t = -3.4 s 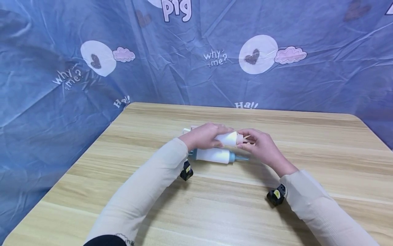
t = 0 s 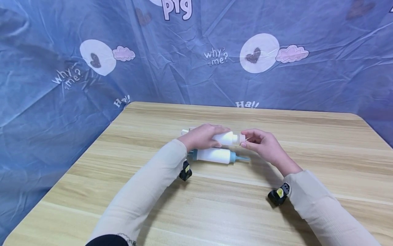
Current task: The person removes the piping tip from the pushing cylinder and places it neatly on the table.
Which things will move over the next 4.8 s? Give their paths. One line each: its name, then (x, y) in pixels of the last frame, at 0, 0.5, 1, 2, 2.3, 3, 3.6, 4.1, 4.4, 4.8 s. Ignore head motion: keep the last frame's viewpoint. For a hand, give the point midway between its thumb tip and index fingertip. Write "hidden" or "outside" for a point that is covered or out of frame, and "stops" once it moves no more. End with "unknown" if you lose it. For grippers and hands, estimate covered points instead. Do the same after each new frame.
white piping cylinder with pink cap: (219, 138) (218, 137) (218, 140) (218, 142) (219, 140) (200, 137) stops
left hand: (231, 139) (228, 137) (227, 139) (229, 140) (232, 138) (240, 138) (241, 139) (242, 140) (241, 140) (238, 139)

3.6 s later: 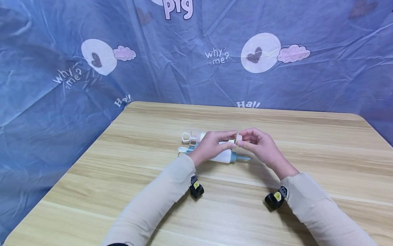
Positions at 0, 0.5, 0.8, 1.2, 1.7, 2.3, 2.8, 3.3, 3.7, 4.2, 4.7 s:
pink piping tip: hidden hidden hidden (241, 143) (243, 142) (244, 139) (242, 140) (232, 141) stops
right hand: (243, 140) (243, 140) (244, 139) (248, 143) (252, 145) (254, 138) (251, 139) (247, 140) stops

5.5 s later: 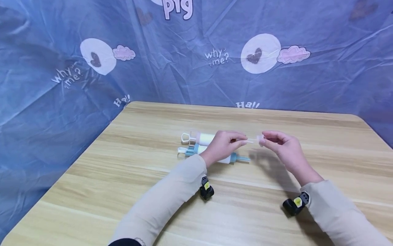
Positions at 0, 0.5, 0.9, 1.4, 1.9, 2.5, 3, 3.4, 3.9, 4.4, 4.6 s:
pink screw ring: (260, 139) (271, 144) (274, 147) (277, 150) stops
pink piping tip: (250, 141) (257, 143) (260, 143) (266, 149) (265, 151) (265, 151) (257, 147) stops
white piping cylinder with blue tip: (204, 150) (204, 150) (204, 150) (204, 150) (204, 150) (204, 150) (204, 150) (204, 150) (216, 154) stops
left hand: (253, 141) (261, 142) (264, 143) (267, 150) (266, 152) (268, 146) (252, 143) (232, 149) (224, 155) (226, 158) (226, 159)
right hand: (266, 138) (275, 142) (277, 144) (281, 149) (279, 150) (280, 146) (276, 137) (266, 141) (267, 142) (265, 144) (263, 145)

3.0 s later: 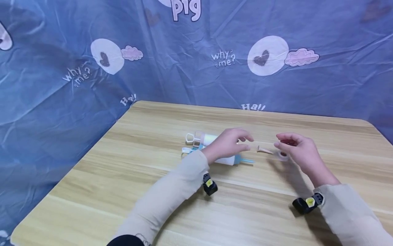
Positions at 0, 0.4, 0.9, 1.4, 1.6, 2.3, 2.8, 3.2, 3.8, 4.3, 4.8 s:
left hand: (257, 145) (237, 151) (229, 157) (230, 159) (230, 160) (236, 158) stops
right hand: (282, 140) (272, 143) (272, 145) (270, 147) (268, 148) (255, 151) (249, 153) (248, 155) (248, 158) stops

